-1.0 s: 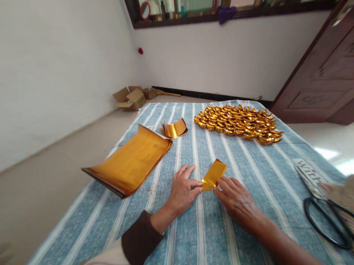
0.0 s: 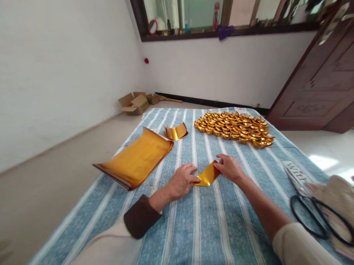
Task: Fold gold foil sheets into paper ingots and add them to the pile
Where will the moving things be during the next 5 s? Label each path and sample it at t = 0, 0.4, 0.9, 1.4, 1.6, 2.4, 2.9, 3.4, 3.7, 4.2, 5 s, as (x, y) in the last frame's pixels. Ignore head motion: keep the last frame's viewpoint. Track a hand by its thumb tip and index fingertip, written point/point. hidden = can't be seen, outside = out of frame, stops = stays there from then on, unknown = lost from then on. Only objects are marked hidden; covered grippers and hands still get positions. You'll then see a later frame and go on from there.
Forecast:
small folded gold foil sheet: (208, 175) (209, 180) (212, 186) (211, 198) (212, 202) (206, 205) (211, 181) (209, 184) (208, 184) (207, 179) (207, 172)
left hand: (193, 182)/(200, 183) (192, 177)/(196, 181) (196, 184)/(197, 184) (197, 187)/(194, 185) (199, 187)/(201, 185) (201, 184)/(204, 174) (203, 187)/(209, 185) (203, 204)/(206, 191) (204, 198)/(207, 190) (203, 187)/(204, 188) (200, 180)/(204, 180)
right hand: (216, 163)/(216, 158) (219, 170)/(218, 168) (220, 181)/(223, 182) (221, 198)/(228, 202) (216, 187)/(219, 187) (207, 178)/(206, 178) (223, 167)/(224, 169) (218, 174)/(216, 178) (216, 184)/(214, 185) (209, 186)/(208, 183) (210, 178)/(212, 181)

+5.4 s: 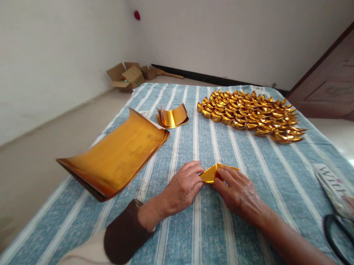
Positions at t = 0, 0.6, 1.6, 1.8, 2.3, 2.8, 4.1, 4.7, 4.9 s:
left hand: (203, 181)/(204, 186) (202, 173)/(200, 179) (210, 213)/(213, 189) (209, 211)/(214, 187) (210, 212)/(214, 187) (211, 212)/(215, 187) (211, 213)/(216, 184) (212, 214)/(215, 181) (213, 213)/(215, 181)
right hand: (217, 183)/(214, 184) (212, 179)/(215, 184) (213, 179)/(213, 183) (213, 179)/(214, 185) (214, 179)/(213, 184) (214, 179)/(214, 185) (218, 183)/(212, 180) (219, 190)/(209, 178) (219, 190)/(210, 181)

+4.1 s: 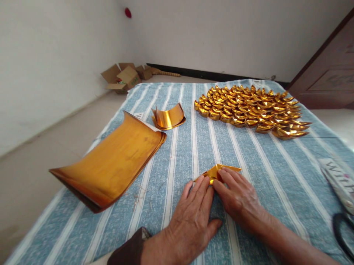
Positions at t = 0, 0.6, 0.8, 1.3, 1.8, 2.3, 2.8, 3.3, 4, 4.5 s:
left hand: (213, 218)/(217, 187) (214, 219)/(215, 185) (216, 218)/(216, 184) (221, 221)/(216, 186) (211, 218)/(212, 187) (198, 210)/(200, 186) (195, 204)/(196, 185) (192, 201)/(194, 186) (205, 179)/(202, 179) (202, 179)/(201, 179)
right hand: (219, 186)/(213, 182) (220, 193)/(210, 181) (220, 193)/(211, 183) (222, 194)/(215, 189) (222, 192)/(214, 190) (220, 192)/(219, 193) (220, 192)/(220, 193) (221, 195)/(224, 196) (221, 196)/(221, 194) (225, 180)/(223, 185)

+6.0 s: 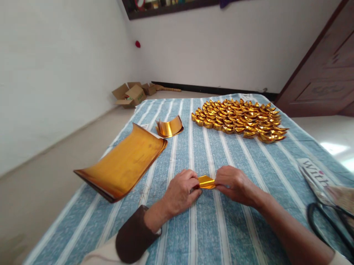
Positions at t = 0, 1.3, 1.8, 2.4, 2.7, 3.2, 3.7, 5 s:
left hand: (200, 190)/(201, 189) (201, 185)/(200, 190) (202, 184)/(201, 190) (195, 181)/(203, 184) (201, 184)/(204, 184) (204, 185)/(206, 181) (202, 184)/(204, 184) (201, 183)/(203, 186)
right hand: (214, 184)/(216, 189) (209, 175)/(213, 181) (208, 176)/(212, 183) (207, 177)/(214, 183) (208, 176)/(215, 183) (208, 175)/(214, 182) (209, 177)/(213, 182) (200, 181)/(210, 182)

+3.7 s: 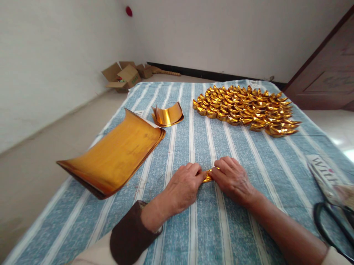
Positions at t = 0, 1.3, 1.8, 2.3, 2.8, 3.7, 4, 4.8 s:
left hand: (203, 179)/(205, 178) (201, 178)/(204, 181) (200, 178)/(203, 181) (206, 180)/(205, 178) (203, 182)/(204, 179) (198, 183)/(203, 183) (196, 173)/(198, 175) (205, 169)/(204, 171)
right hand: (211, 172)/(214, 177) (201, 176)/(212, 178) (209, 174)/(213, 178) (211, 175)/(214, 176) (215, 172)/(213, 177) (217, 175)/(212, 176) (217, 176)/(212, 177) (221, 165)/(223, 151)

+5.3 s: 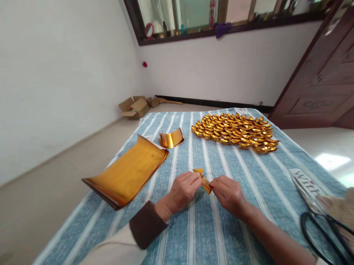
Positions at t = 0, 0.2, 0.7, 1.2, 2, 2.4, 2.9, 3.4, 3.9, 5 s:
small folded gold foil sheet: (204, 182) (201, 190) (203, 193) (202, 188) stops
left hand: (202, 183)/(202, 184) (200, 192)/(201, 192) (203, 196)/(203, 195) (203, 198)/(203, 196) (197, 196)/(202, 197) (202, 194)/(203, 193) (203, 192)/(204, 178) (201, 193)/(203, 177) (201, 190)/(203, 179) (202, 190)/(204, 180)
right hand: (213, 186)/(210, 193) (208, 196)/(210, 204) (209, 199)/(211, 205) (208, 196)/(205, 201) (209, 192)/(206, 198) (209, 192)/(208, 199) (209, 192)/(207, 199) (208, 192)/(206, 197) (208, 192)/(205, 195) (201, 193)/(207, 202)

